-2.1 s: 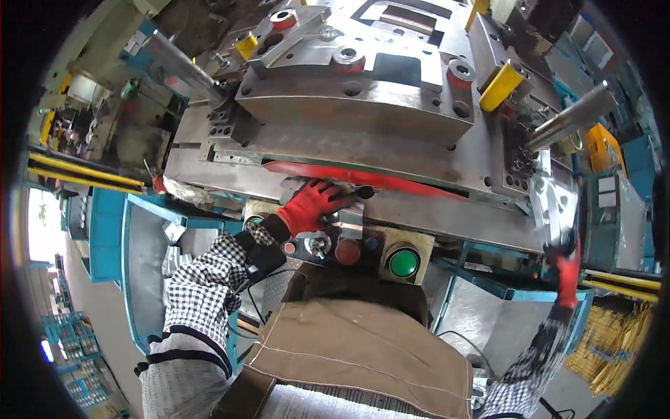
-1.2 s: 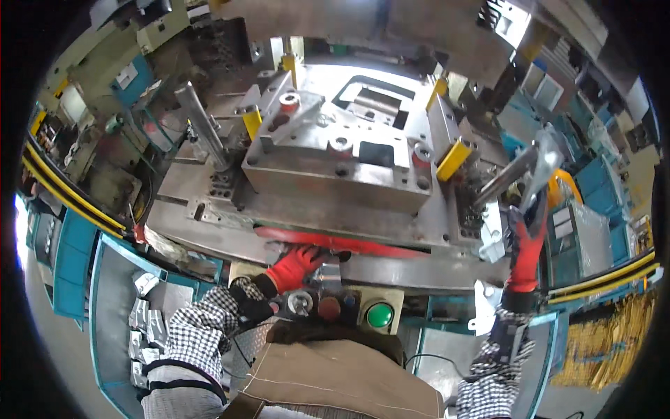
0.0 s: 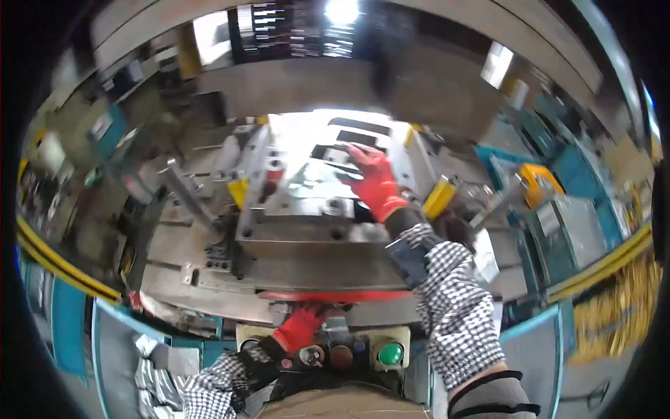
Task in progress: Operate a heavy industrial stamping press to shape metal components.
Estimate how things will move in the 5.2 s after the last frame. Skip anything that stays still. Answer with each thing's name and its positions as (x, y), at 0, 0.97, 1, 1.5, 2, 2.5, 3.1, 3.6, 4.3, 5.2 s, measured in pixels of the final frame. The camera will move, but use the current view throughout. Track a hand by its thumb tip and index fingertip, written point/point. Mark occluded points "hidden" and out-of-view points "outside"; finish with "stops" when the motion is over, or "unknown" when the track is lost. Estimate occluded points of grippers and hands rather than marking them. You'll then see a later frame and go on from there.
stamped silver metal bracket: (320, 181) (320, 181) (320, 181) (320, 181) (320, 181) (320, 181) (347, 183) (357, 180) (314, 327) (314, 319)
stamped silver metal bracket: (492, 324) (492, 324) (492, 324) (492, 324) (492, 324) (493, 317) (496, 321) (475, 325) (410, 176) (313, 184)
left hand: (321, 337)/(331, 306) (242, 342)/(240, 338) (243, 341)/(242, 336) (247, 332)/(245, 327) (248, 336)/(245, 331) (211, 309)/(209, 303) (350, 198)/(367, 158) (355, 195)/(374, 161) (323, 336)/(330, 302) (332, 333)/(339, 307)
right hand: (340, 170)/(346, 148) (380, 349)/(403, 330) (381, 348)/(404, 329) (379, 348)/(399, 331) (381, 349)/(398, 332) (481, 332)/(519, 317) (482, 338)/(511, 319) (457, 364)/(477, 319) (421, 218)/(430, 153) (350, 191)/(337, 163)

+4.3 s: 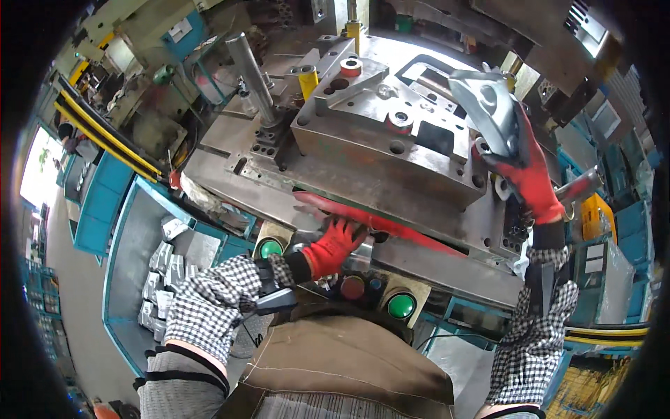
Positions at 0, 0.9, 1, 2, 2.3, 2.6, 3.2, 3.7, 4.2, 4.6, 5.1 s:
stamped silver metal bracket: (489, 110) (383, 95) (382, 91) (399, 89) (399, 89) (399, 89) (399, 89) (454, 114) (454, 109) (373, 194) (328, 232)
stamped silver metal bracket: (531, 248) (531, 248) (531, 248) (531, 248) (531, 248) (531, 248) (531, 248) (531, 248) (528, 237) (527, 236) (555, 268)
left hand: (342, 260)/(363, 226) (353, 262)/(371, 236) (354, 262)/(371, 238) (268, 252)/(262, 239) (271, 254)/(264, 239) (268, 254)/(259, 239) (252, 250)/(256, 246) (429, 132)/(461, 99) (433, 125)/(462, 86) (333, 247)/(374, 156) (341, 262)/(368, 232)
right hand: (488, 163)/(515, 102) (421, 119)/(416, 89) (419, 113)/(416, 83) (391, 309)/(418, 299) (394, 311)/(421, 302) (391, 311)/(418, 302) (389, 310)/(416, 298) (424, 314)/(432, 304) (515, 262)/(548, 248) (513, 251)/(542, 224) (540, 295)/(561, 264)

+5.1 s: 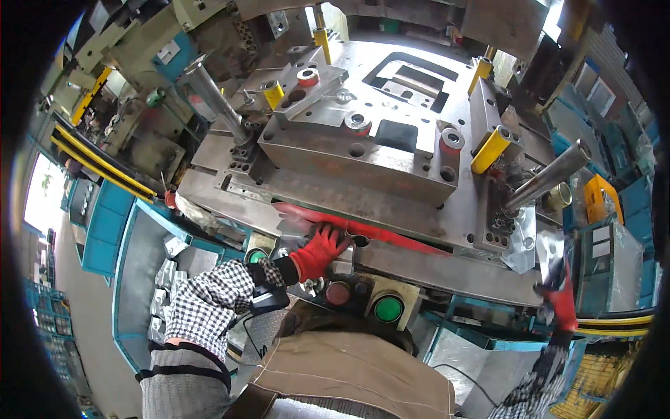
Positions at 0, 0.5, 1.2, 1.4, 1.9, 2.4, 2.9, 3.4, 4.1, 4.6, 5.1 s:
stamped silver metal bracket: (309, 239) (314, 237) (324, 248) (320, 244) (321, 254) (321, 254) (321, 254) (321, 254) (321, 254) (321, 254) hidden
stamped silver metal bracket: (552, 260) (446, 160) (377, 113) (368, 110) (368, 110) (368, 110) hidden hidden (406, 130) (336, 148) (323, 255)
stamped silver metal bracket: (521, 241) (521, 241) (521, 241) (521, 241) (521, 241) (521, 241) (521, 241) (521, 241) (522, 231) (528, 233) (505, 312)
left hand: (326, 268)/(349, 236) (341, 266)/(361, 239) (350, 281)/(368, 250) (345, 278)/(361, 247) (260, 261)/(252, 242) (265, 262)/(256, 243) (260, 261)/(250, 242) (240, 239)/(241, 233) (386, 132)/(407, 110) (312, 193)/(362, 73) (326, 278)/(347, 238)
right hand: (537, 290)/(559, 255) (456, 226)/(485, 138) (384, 111)/(384, 85) (368, 102)/(377, 70) (403, 314)/(417, 302) (386, 311)/(419, 296) (381, 312)/(418, 296) (437, 306)/(439, 291) (506, 252)/(540, 232) (516, 255)/(548, 230) (490, 347)/(517, 298)

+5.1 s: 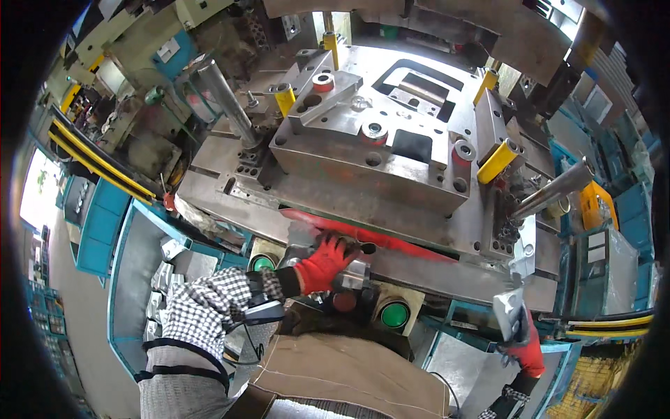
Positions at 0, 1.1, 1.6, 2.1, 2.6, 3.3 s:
stamped silver metal bracket: (510, 314) (368, 113) stops
left hand: (332, 285)/(354, 245) (339, 276)/(355, 246) (337, 275)/(358, 240) (301, 264)/(310, 235) (262, 272)/(252, 254) (264, 270)/(256, 254)
right hand: (495, 348)/(520, 300) (401, 125)/(401, 99) (434, 129)/(434, 117) (442, 329)/(446, 322) (392, 318)/(410, 297) (392, 317)/(411, 296)

